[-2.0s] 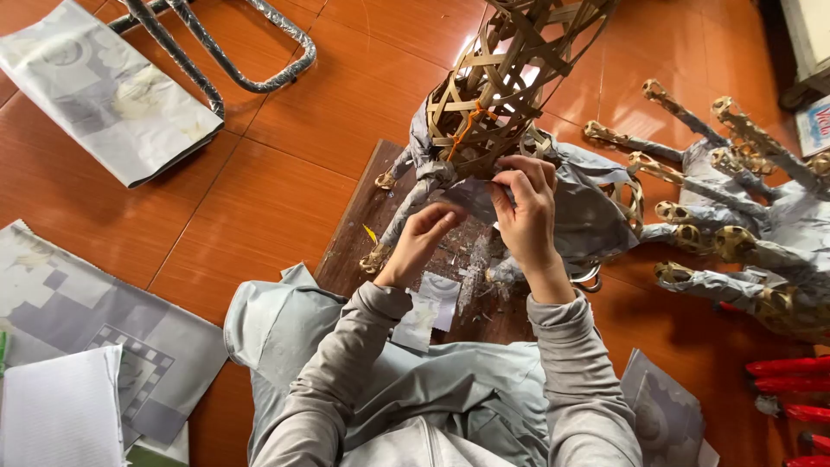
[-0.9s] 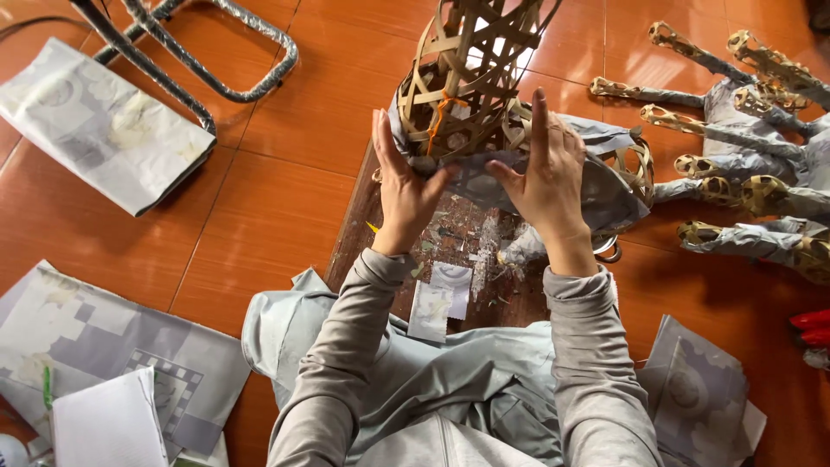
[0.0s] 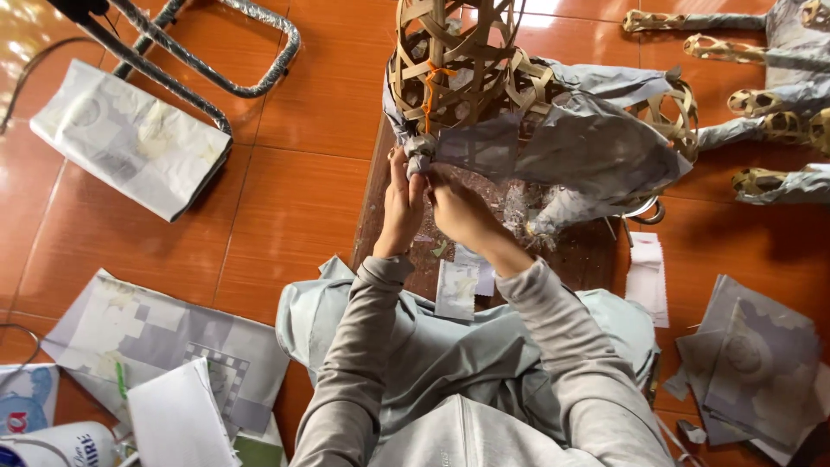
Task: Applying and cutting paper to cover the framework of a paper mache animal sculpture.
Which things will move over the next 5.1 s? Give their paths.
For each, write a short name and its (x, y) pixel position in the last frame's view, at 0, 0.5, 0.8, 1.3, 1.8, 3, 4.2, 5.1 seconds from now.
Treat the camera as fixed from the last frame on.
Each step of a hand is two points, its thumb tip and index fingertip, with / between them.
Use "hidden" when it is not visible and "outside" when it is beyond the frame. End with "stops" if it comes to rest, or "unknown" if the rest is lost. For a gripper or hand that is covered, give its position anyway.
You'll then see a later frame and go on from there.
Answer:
woven bamboo animal sculpture partly covered in paper: (519, 117) (518, 106) (522, 120) (547, 117) (493, 101) (535, 130) (517, 130) (524, 123)
left hand: (417, 170)/(407, 144) (409, 169)/(403, 148) (384, 206)/(379, 182) (391, 235)/(391, 228) (440, 256)/(431, 237) (438, 218)/(419, 189) (436, 143)/(428, 106) (422, 169)/(422, 131)
right hand: (433, 189)/(428, 181) (486, 200)/(470, 192) (439, 249)/(431, 232) (435, 161)/(437, 158) (529, 179)/(526, 178) (610, 192)/(636, 165) (610, 176)/(635, 157) (608, 190)/(641, 168)

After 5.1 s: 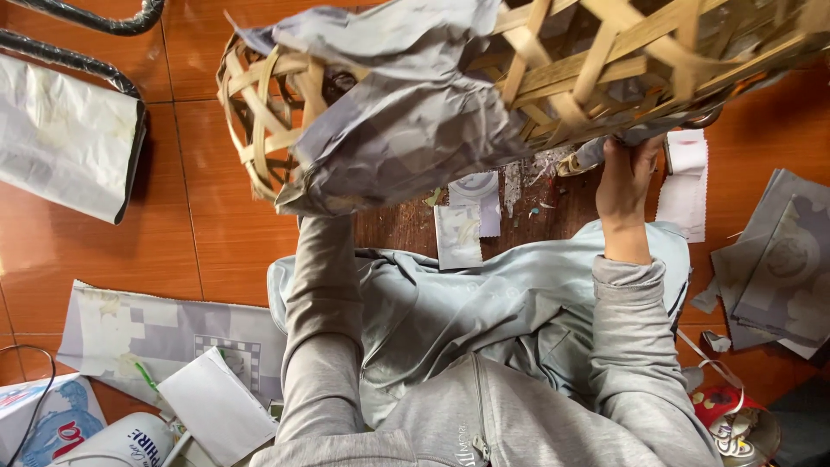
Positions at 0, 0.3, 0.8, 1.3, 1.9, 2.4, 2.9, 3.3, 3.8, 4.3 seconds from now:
woven bamboo animal sculpture partly covered in paper: (486, 91) (495, 102) (555, 112) (586, 159) (576, 179) (443, 176) stops
small grey paper piece with yellowish patch: (458, 236) (458, 236) (458, 236) (458, 236) (458, 236) (458, 236) (455, 220) (451, 188) (445, 191) (444, 174)
thin glue brush: (666, 159) (666, 159) (666, 159) (666, 159) (666, 159) (666, 159) (640, 100) (666, 149) (494, 245) (464, 202)
left hand: (370, 158)/(354, 115) (386, 151)/(380, 114) (406, 194)/(380, 154) (425, 185)/(390, 169) (431, 186)/(395, 168) (450, 224)/(428, 227) (448, 242)/(433, 235) (445, 215)/(442, 211) (431, 213)/(435, 208) (435, 193)/(419, 182)
right hand: (612, 142)/(655, 106) (614, 143)/(647, 107) (621, 121)/(651, 97) (615, 147)/(655, 127) (617, 150)/(661, 134) (591, 203)/(596, 206) (633, 124)/(631, 121) (674, 206)/(667, 190) (531, 278)/(522, 257) (500, 240)/(485, 217)

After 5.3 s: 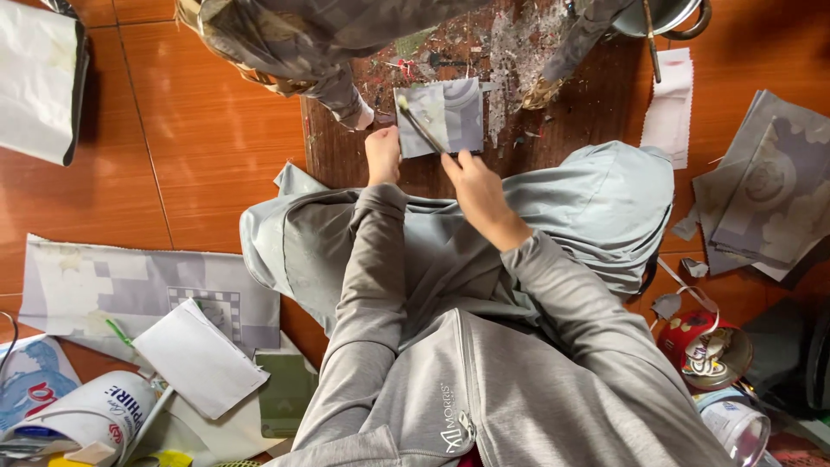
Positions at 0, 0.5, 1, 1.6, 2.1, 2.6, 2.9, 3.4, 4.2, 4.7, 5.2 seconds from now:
small grey paper piece with yellowish patch: (420, 122) (409, 130) (414, 130) (408, 124) (411, 131) (415, 127) (414, 129) (420, 120) (432, 132) (450, 139) (503, 133)
thin glue brush: (425, 132) (435, 186) (423, 133) (483, 165) (691, 78) (711, 26) (673, 60) stops
left hand: (390, 122)/(393, 131) (393, 122)/(398, 121) (399, 138)/(398, 141) (391, 132)/(395, 140) (396, 141)/(389, 132) (400, 138)/(386, 126) (396, 138)/(379, 119) (402, 127)/(389, 103) (417, 164)/(425, 154) (426, 147)/(420, 136) (488, 136)/(484, 120)
right hand: (457, 173)/(442, 153) (462, 222)/(449, 204) (452, 165)/(455, 164) (518, 209)/(508, 192) (697, 106)/(682, 93) (723, 22)/(710, 27) (598, 118)/(581, 110) (604, 147)/(588, 141) (449, 170)/(445, 149) (451, 183)/(449, 161) (517, 194)/(506, 145)

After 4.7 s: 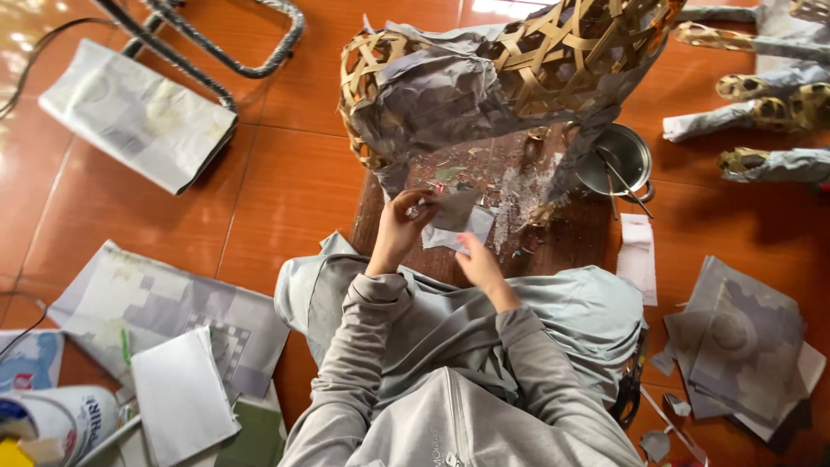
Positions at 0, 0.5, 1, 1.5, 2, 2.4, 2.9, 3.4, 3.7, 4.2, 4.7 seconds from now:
small grey paper piece with yellowish patch: (453, 210) (497, 218) (516, 201) (549, 171) (540, 165) (538, 163) (566, 174) (549, 180) stops
left hand: (434, 213)/(431, 204) (478, 211)/(479, 201) (481, 215)/(478, 201) (493, 153)/(485, 145) (521, 129)/(478, 48) (521, 127)/(482, 47) (521, 123)/(490, 47) (514, 120)/(493, 42) (505, 148)/(508, 63) (497, 143)/(515, 57) (405, 209)/(412, 201)
right hand: (455, 255)/(457, 238) (492, 257)/(491, 221) (514, 216)/(519, 192) (512, 178)/(535, 153) (506, 174)/(517, 153) (485, 178)/(507, 154) (511, 185)/(506, 186) (535, 165)/(519, 178) (495, 178)/(486, 176) (587, 141)/(552, 126) (578, 255)/(568, 249)

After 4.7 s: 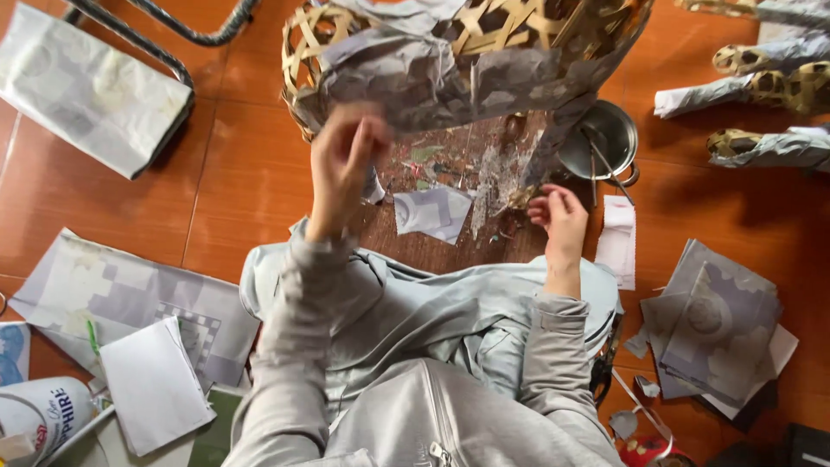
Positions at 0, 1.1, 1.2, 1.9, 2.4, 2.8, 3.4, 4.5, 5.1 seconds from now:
woven bamboo animal sculpture partly covered in paper: (460, 58) (460, 58) (460, 58) (493, 20) (502, 42) (460, 81) (474, 87) (465, 65) (464, 58)
small lavender-grey paper piece with arc pattern: (432, 213) (508, 194) (559, 193) (775, 225) (675, 311) stops
left hand: (373, 128)/(381, 121) (405, 228)/(405, 215) (404, 229)/(403, 216) (585, 127)/(559, 84) (476, 207)/(487, 178) (428, 228)/(418, 195) (426, 208)/(409, 173) (428, 205)/(411, 183) (455, 224)/(435, 204)
right hand: (558, 189)/(547, 184) (529, 210)/(536, 183) (581, 218)/(600, 195) (711, 234)/(723, 219) (559, 171)/(594, 120) (489, 200)/(496, 191) (490, 191)/(516, 168) (486, 193)/(510, 171) (512, 177)/(521, 170)

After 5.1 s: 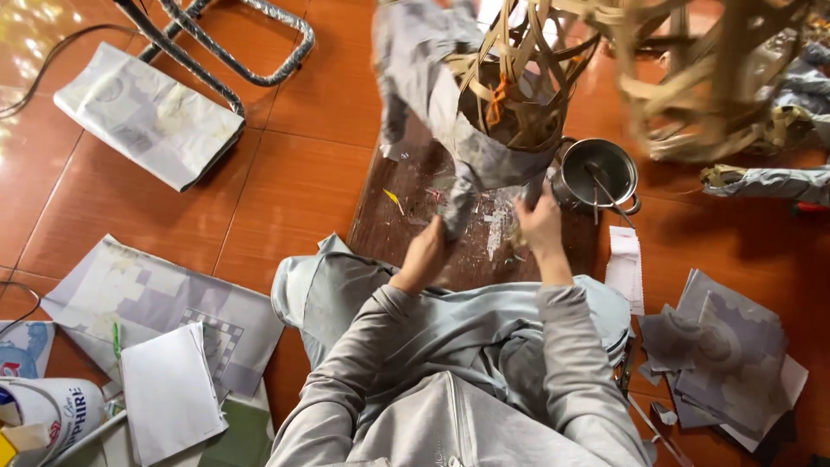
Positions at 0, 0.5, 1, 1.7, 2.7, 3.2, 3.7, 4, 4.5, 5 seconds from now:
woven bamboo animal sculpture partly covered in paper: (473, 91) (447, 125) (425, 179) (437, 77) stops
green string: (117, 339) (117, 339) hidden hidden (149, 293) (440, 244) (553, 92) (541, 87) (539, 172) (516, 95)
left hand: (462, 239)/(443, 220) (481, 262)/(471, 232) (200, 355)/(198, 356) (151, 385)/(144, 389) (232, 280)/(223, 262) (431, 251)/(424, 237) (496, 115)/(499, 82) (515, 103)/(517, 90) (507, 115)/(509, 107) (499, 121)/(492, 117)
right hand: (517, 196)/(525, 190) (473, 252)/(487, 228) (492, 251)/(497, 238) (477, 284)/(477, 283) (389, 295)/(385, 285) (449, 251)/(453, 227) (569, 106)/(577, 109) (549, 95)/(556, 93) (542, 107)/(528, 114) (539, 104)/(551, 104)

